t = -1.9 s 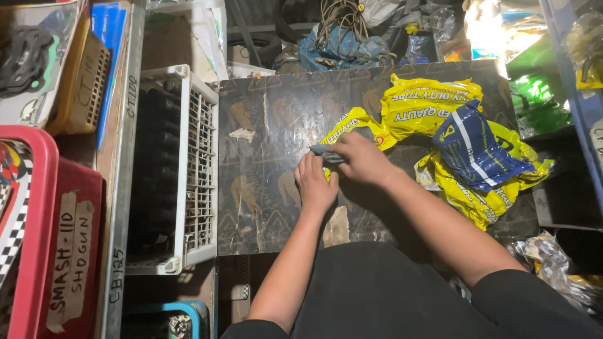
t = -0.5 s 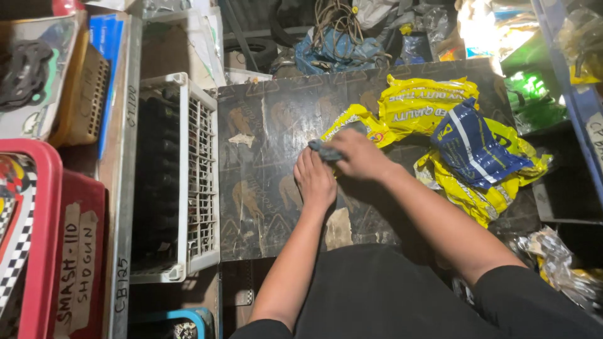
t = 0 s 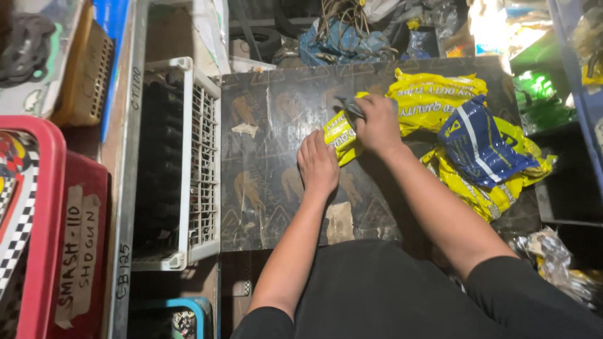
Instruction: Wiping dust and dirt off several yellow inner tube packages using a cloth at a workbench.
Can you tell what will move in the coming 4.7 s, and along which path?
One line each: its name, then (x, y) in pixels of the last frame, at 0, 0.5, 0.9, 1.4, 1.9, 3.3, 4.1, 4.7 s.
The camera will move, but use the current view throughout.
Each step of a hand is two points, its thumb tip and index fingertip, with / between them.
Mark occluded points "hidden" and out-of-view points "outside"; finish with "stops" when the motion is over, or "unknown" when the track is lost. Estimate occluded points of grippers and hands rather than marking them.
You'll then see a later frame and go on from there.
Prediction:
yellow inner tube package: (347, 130) (354, 122) (351, 121) (347, 120) (340, 120) (338, 115) (333, 126) (337, 115)
grey wiping cloth: (351, 107) (334, 130) (340, 132) (356, 104) (354, 104) (329, 129) (330, 102) (337, 124)
left hand: (331, 145)/(323, 130) (330, 144)/(321, 131) (345, 153)/(319, 132) (338, 152)/(329, 125) (336, 153)/(320, 129) (337, 155)/(298, 128) (338, 155)/(292, 129) (339, 153)/(310, 127)
right hand: (362, 120)/(357, 102) (345, 145)/(336, 128) (356, 145)/(341, 127) (360, 113)/(355, 100) (360, 119)/(358, 102) (338, 136)/(328, 126) (332, 121)/(327, 121) (340, 143)/(333, 131)

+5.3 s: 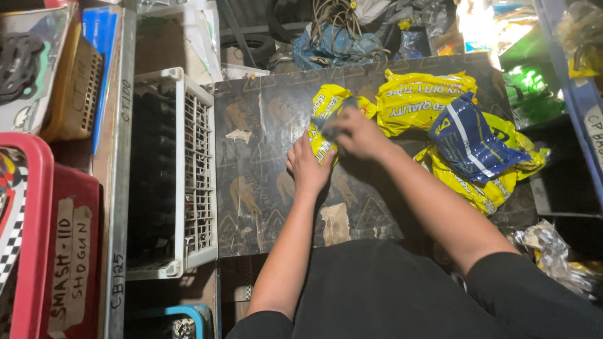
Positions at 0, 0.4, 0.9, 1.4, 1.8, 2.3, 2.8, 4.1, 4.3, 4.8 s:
yellow inner tube package: (331, 121) (328, 132) (328, 131) (327, 131) (321, 137) (329, 133) (329, 135) (325, 127) (326, 125) (325, 134)
grey wiping cloth: (329, 126) (331, 125) (328, 131) (324, 140) (324, 115) (324, 126) (326, 128) (322, 113) (322, 139) (325, 117)
left hand: (333, 153)/(308, 132) (319, 146)/(310, 139) (324, 148)/(316, 138) (309, 144)/(307, 141) (311, 140)/(314, 136) (307, 134)/(316, 128) (314, 154)/(321, 150) (310, 135)/(315, 127) (312, 135)/(316, 126) (315, 146)/(320, 138)
right hand: (339, 138)/(331, 129) (340, 134)/(330, 124) (331, 144)/(324, 137) (329, 154)/(321, 144) (326, 125)/(323, 110) (327, 136)/(320, 125) (331, 136)/(327, 124) (325, 132)/(314, 116) (330, 150)/(318, 134) (332, 133)/(325, 114)

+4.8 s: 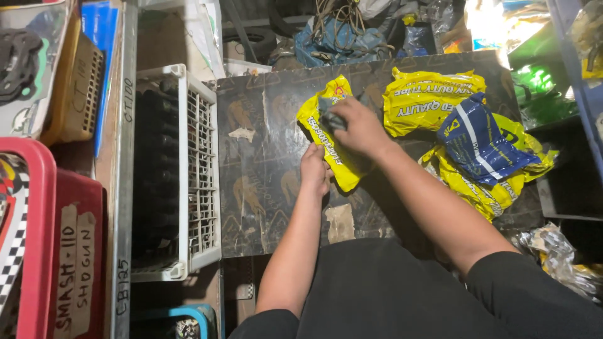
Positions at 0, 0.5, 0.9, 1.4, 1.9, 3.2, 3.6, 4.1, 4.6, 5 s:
grey wiping cloth: (332, 117) (327, 151) (328, 162) (337, 169) (357, 140) (347, 124) (348, 129) (345, 119) (352, 109) (346, 111)
left hand: (320, 146)/(325, 138) (311, 142)/(316, 135) (311, 144)/(313, 135) (309, 143)/(313, 135) (336, 144)/(326, 137) (354, 157)/(331, 127) (356, 157)/(332, 127) (356, 154)/(331, 131) stops
right hand: (338, 133)/(332, 113) (335, 163)/(327, 151) (338, 172)/(331, 162) (349, 173)/(337, 166) (366, 152)/(357, 140) (352, 134)/(352, 126) (355, 137)/(349, 129) (353, 128)/(351, 116) (354, 124)/(356, 113) (354, 122)/(351, 112)

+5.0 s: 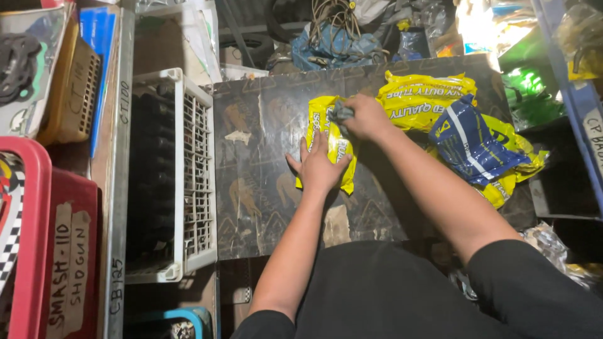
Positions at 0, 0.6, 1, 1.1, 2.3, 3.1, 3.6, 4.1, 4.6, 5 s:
grey wiping cloth: (340, 113) (335, 142) (338, 138) (342, 117) (335, 125) (327, 141) (343, 112) (336, 117) (348, 109) (347, 112)
left hand: (347, 156)/(324, 134) (341, 161)/(321, 135) (343, 161)/(322, 136) (347, 159)/(324, 138) (344, 160)/(323, 137) (337, 156)/(321, 137) (347, 158)/(324, 137) (348, 157)/(322, 137) (349, 156)/(322, 136) (336, 144)/(326, 134)
right hand: (348, 123)/(344, 113) (346, 148)/(336, 137) (346, 139)/(338, 133) (347, 124)/(349, 114) (342, 132)/(335, 126) (338, 150)/(335, 141) (351, 120)/(350, 118) (344, 124)/(348, 122) (357, 115)/(355, 110) (356, 121)/(355, 112)

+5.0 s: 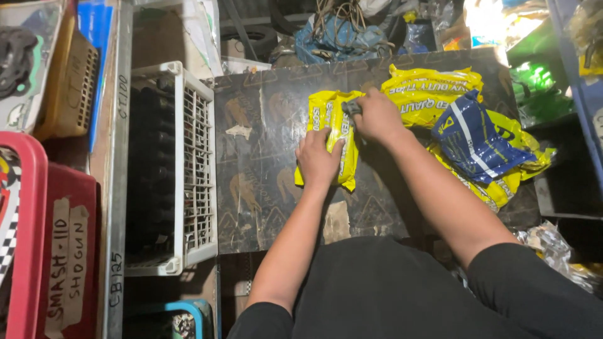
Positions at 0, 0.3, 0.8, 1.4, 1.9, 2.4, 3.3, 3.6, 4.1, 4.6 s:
grey wiping cloth: (351, 108) (347, 122) (347, 121) (336, 117) (338, 114) (335, 122) (333, 143) (337, 140) (342, 128) (354, 125)
left hand: (340, 141)/(330, 131) (338, 139)/(332, 133) (333, 135)/(328, 136) (326, 135)/(327, 132) (330, 148)/(328, 136) (328, 153)/(327, 139) (329, 161)/(325, 141) (327, 160)/(323, 141) (326, 159)/(325, 138) (330, 149)/(344, 133)
right hand: (360, 118)/(359, 109) (353, 129)/(351, 121) (354, 128)/(354, 119) (343, 127)/(345, 117) (343, 122)/(346, 115) (341, 130)/(338, 120) (345, 143)/(340, 141) (348, 140)/(341, 140) (349, 131)/(346, 129) (359, 131)/(357, 120)

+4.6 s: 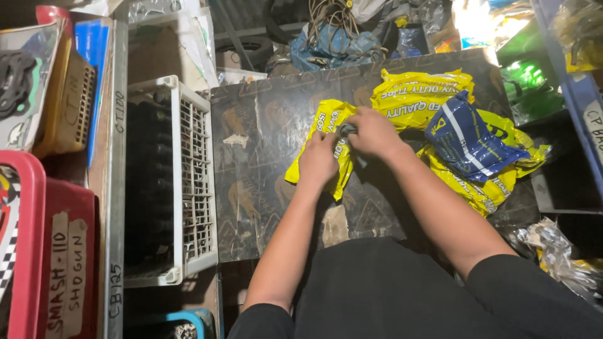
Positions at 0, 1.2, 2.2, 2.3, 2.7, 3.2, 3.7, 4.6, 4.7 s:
grey wiping cloth: (348, 130) (346, 124) (342, 129) (335, 142) (335, 147) (344, 123) (334, 145) (354, 141) (346, 156)
left hand: (324, 154)/(337, 139) (330, 160)/(335, 125) (335, 162)/(336, 125) (334, 161)/(335, 125) (334, 162)/(336, 126) (332, 160)/(333, 125) (334, 160)/(335, 124) (324, 156)/(332, 126) (324, 156)/(332, 127)
right hand: (353, 136)/(350, 125) (350, 131)/(350, 121) (348, 130)/(344, 123) (342, 143)/(334, 140) (341, 150)/(332, 147) (352, 126)/(348, 123) (340, 153)/(332, 147) (354, 144)/(354, 131) (344, 155)/(342, 145)

